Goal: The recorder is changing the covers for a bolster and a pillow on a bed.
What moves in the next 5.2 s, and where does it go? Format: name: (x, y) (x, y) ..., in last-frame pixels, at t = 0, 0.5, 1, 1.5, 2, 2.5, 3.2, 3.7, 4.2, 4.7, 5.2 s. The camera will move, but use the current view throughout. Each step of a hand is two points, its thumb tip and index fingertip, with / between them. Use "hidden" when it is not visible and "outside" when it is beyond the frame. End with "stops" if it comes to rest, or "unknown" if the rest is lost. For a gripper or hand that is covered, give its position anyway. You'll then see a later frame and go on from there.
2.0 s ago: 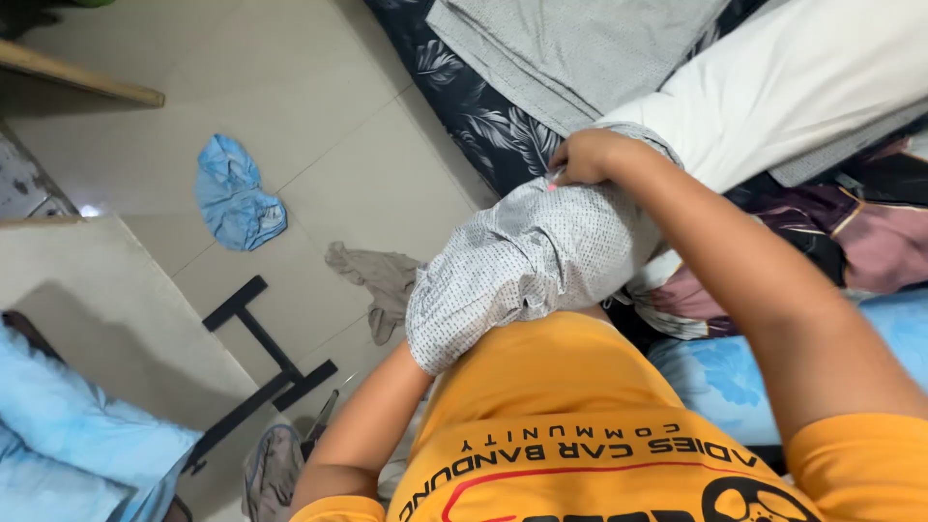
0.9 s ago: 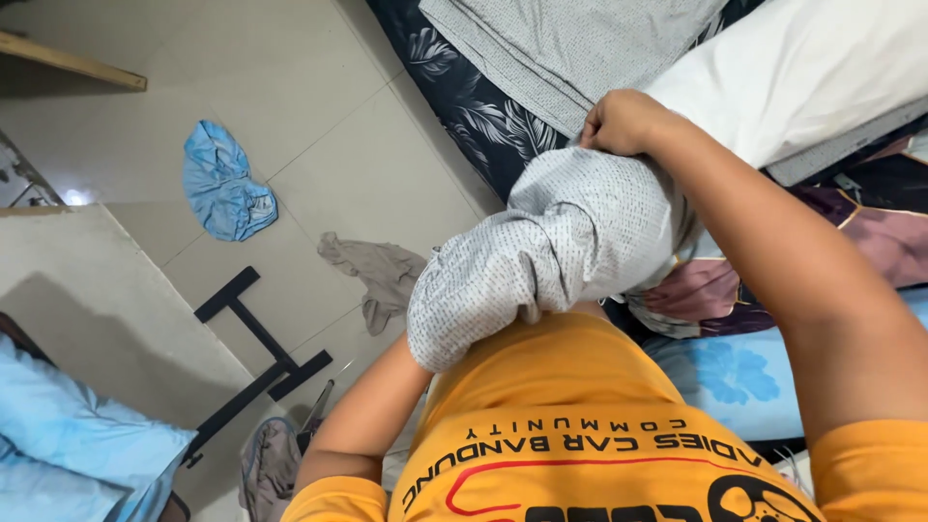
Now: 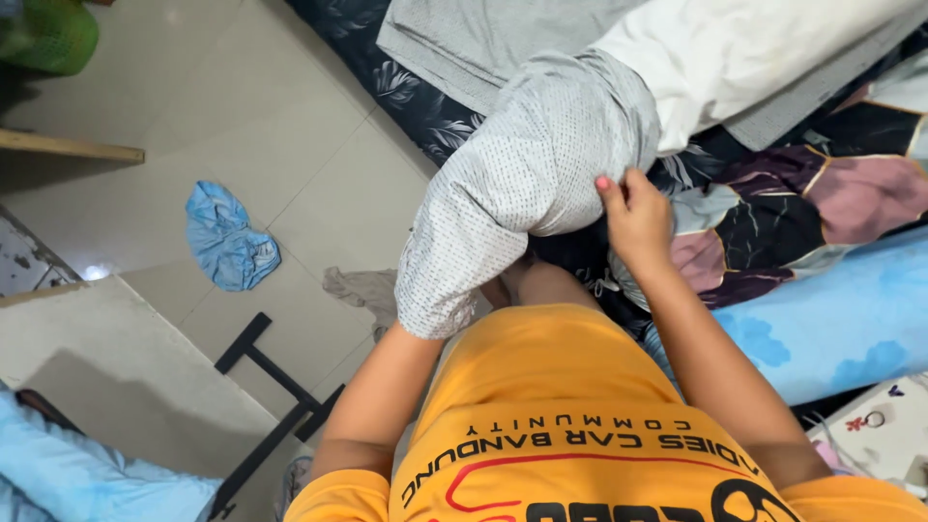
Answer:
white bolster: (682, 65) (694, 54) (690, 59) (700, 56) (742, 46) (699, 49) (678, 65) (689, 84) (639, 102) (660, 109) (669, 130)
gray patterned bolster cover: (529, 167) (560, 215) (537, 153) (554, 151) (588, 144) (568, 156) (596, 157) (616, 142) (535, 194) (528, 221) (537, 224)
left hand: (528, 247)/(510, 196) (521, 293)/(532, 256) (465, 179)/(479, 160) (484, 194)/(497, 172) (472, 208)/(487, 204) (504, 202)/(512, 210) (540, 277)/(516, 280) (546, 319)/(534, 312) (441, 275)/(435, 268) (494, 248)/(461, 229) (499, 265)/(484, 242)
right hand: (598, 181)/(622, 199) (718, 132)/(713, 137) (658, 120)/(667, 117) (588, 198)/(584, 188) (692, 163)/(688, 170) (614, 163)/(632, 151) (649, 132)/(663, 117) (557, 155)/(565, 140) (573, 171)/(586, 159) (572, 215)/(579, 202) (563, 150)/(583, 139)

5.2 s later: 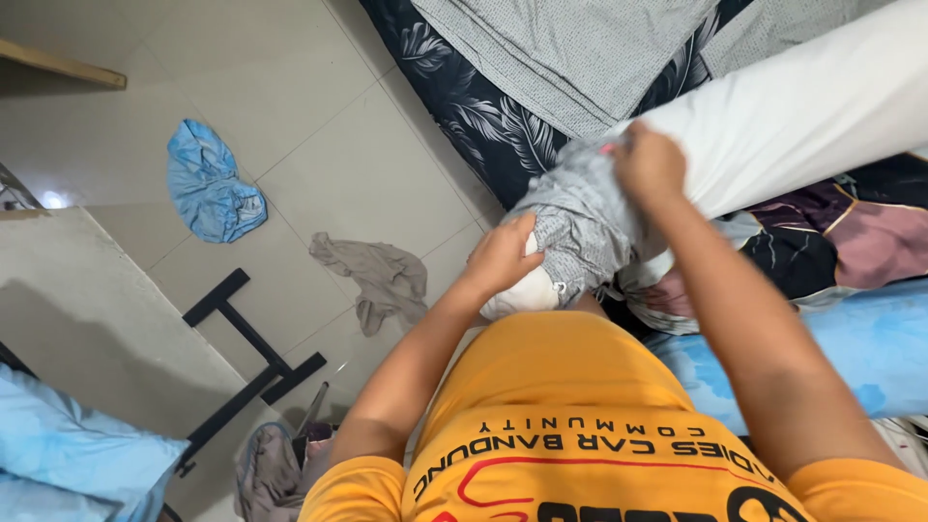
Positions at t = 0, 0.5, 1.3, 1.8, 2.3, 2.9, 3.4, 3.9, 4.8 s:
white bolster: (732, 138) (713, 119) (707, 106) (725, 102) (678, 107) (638, 101) (624, 102) (631, 96) (573, 123)
gray patterned bolster cover: (580, 218) (641, 131) (561, 161) (564, 163) (560, 157) (534, 145) (541, 163) (571, 137) (503, 190)
left hand: (541, 253)/(528, 228) (501, 240)/(495, 213) (507, 259)/(496, 235) (500, 249)/(500, 215) (478, 204)/(465, 181) (386, 174)/(386, 173) (506, 250)/(476, 187) (493, 238)/(492, 204) (444, 237)/(443, 210)
right hand: (613, 146)/(634, 138) (852, 57)/(864, 50) (631, 103)/(639, 105) (645, 70)/(662, 78) (608, 197)/(612, 199) (675, 102)/(648, 101) (617, 123)/(632, 86) (677, 61)/(714, 38) (570, 192)/(572, 176)

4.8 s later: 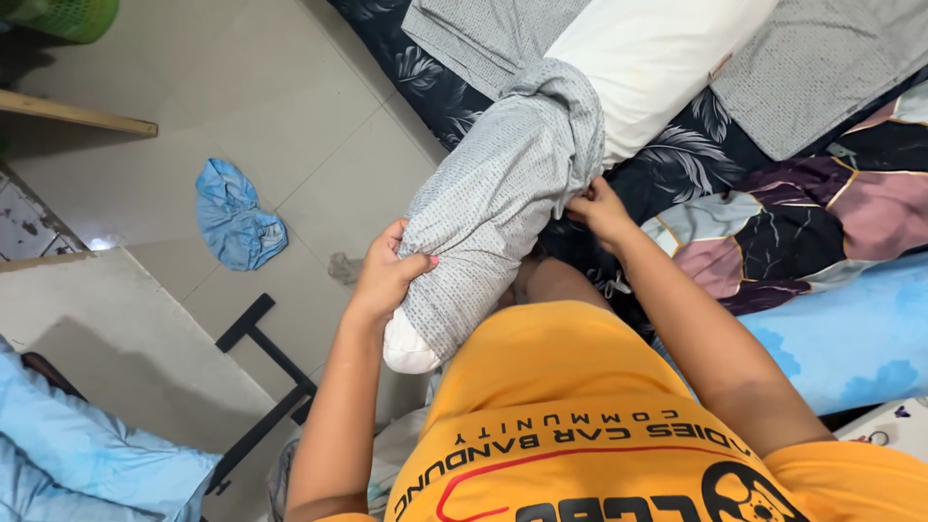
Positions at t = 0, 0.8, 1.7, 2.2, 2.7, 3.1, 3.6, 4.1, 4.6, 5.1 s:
white bolster: (558, 130) (514, 147) (495, 223) (467, 228) (460, 211) (448, 153) (497, 77) (598, 66) (609, 31) (642, 28)
gray patterned bolster cover: (493, 203) (450, 207) (489, 230) (460, 228) (453, 219) (448, 146) (482, 85) (548, 27) outside outside
left hand: (430, 258)/(429, 231) (518, 275)/(463, 210) (450, 275)/(441, 256) (431, 258)/(422, 229) (379, 238)/(371, 222) (460, 237)/(399, 191) (504, 180)/(466, 122) (516, 80)/(520, 62) (561, 131)/(562, 124) (638, 91)/(645, 76)
right hand: (566, 199)/(568, 182) (545, 133)/(536, 109) (639, 46)/(640, 52) (558, 174)/(562, 146) (604, 113)/(596, 109) (525, 81)/(491, 87) (576, 91)/(567, 31) (647, 99)/(736, 11) (672, 103)/(726, 69) (610, 222)/(684, 180)

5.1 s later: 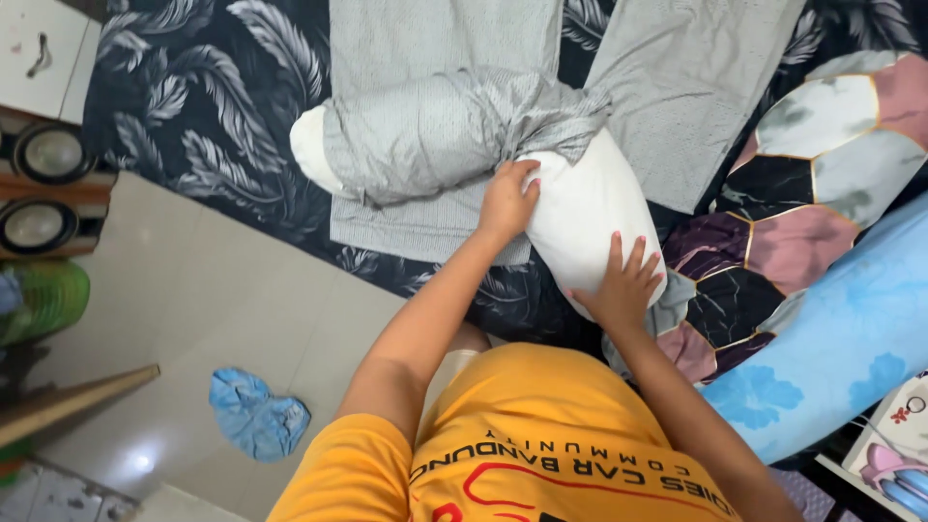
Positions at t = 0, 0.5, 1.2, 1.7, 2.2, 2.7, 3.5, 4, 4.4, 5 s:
white bolster: (515, 130) (514, 133) (556, 205) (550, 211) (558, 216) (547, 222) (516, 189) (513, 170) (520, 171) (544, 189)
gray patterned bolster cover: (450, 130) (444, 130) (461, 159) (459, 163) (460, 170) (459, 171) (465, 150) (456, 126) (457, 112) (437, 144)
left hand: (536, 183)/(536, 167) (546, 158)/(538, 140) (527, 205)/(528, 190) (484, 223)/(485, 219) (478, 224)/(477, 228) (464, 189)/(444, 204) (426, 74)/(416, 91) (542, 260)/(548, 229) (580, 242)/(580, 211) (553, 210)/(540, 200)
right hand: (571, 291)/(616, 232) (587, 254)/(586, 214) (680, 223)/(684, 222) (543, 239)/(534, 230) (531, 232)/(533, 223) (547, 260)/(545, 238) (596, 253)/(596, 242) (573, 238)/(574, 232) (670, 273)/(702, 269) (671, 317)/(697, 263)

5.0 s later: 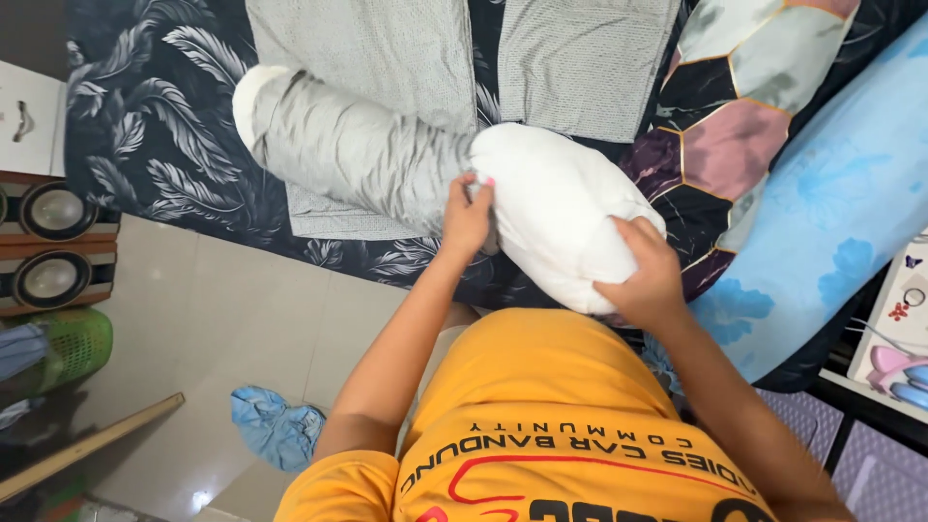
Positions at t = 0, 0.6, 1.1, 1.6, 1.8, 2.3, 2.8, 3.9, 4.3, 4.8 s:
white bolster: (464, 174) (426, 194) (389, 194) (318, 165) (312, 187) (319, 168) (303, 181) (346, 228) (360, 223) (357, 217)
gray patterned bolster cover: (362, 152) (321, 163) (276, 161) (221, 152) (237, 166) (222, 169) (188, 165) (252, 209) (301, 187) (299, 186)
left hand: (489, 190)/(480, 181) (420, 210)/(401, 204) (343, 188)/(339, 179) (284, 135)/(284, 155) (325, 160)/(307, 153) (265, 194)/(256, 198) (237, 124)/(236, 146) (305, 274)/(290, 277) (305, 279)/(297, 286) (345, 303)/(329, 281)
right hand: (597, 277)/(610, 219) (555, 320)/(523, 277) (516, 331)/(464, 312) (401, 418)/(364, 403) (397, 457)/(338, 456) (367, 135)/(347, 125) (335, 187)/(306, 165) (427, 161)/(423, 132) (463, 192)/(461, 177) (425, 218)/(428, 189)

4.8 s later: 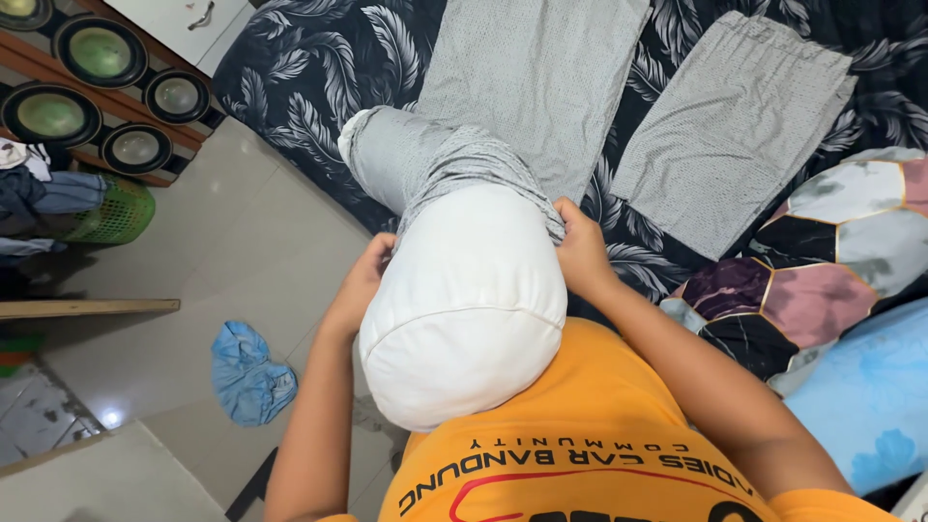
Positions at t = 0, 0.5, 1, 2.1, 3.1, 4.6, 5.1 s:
white bolster: (471, 210) (488, 197) (471, 242) (528, 186) (587, 158) (557, 216) (562, 210)
gray patterned bolster cover: (442, 160) (431, 153) (436, 160) (434, 153) (478, 176) (434, 180) (541, 149)
left hand: (418, 275)/(412, 250) (432, 240)/(422, 213) (459, 224)/(436, 211) (503, 225)/(496, 175) (569, 113)/(564, 107) (605, 178)/(596, 111) (524, 183)/(521, 153)
right hand: (525, 241)/(540, 220) (561, 157)/(571, 111) (529, 221)/(529, 200) (603, 208)/(614, 169) (650, 189)/(637, 187) (678, 145)/(695, 101) (695, 233)/(709, 199)

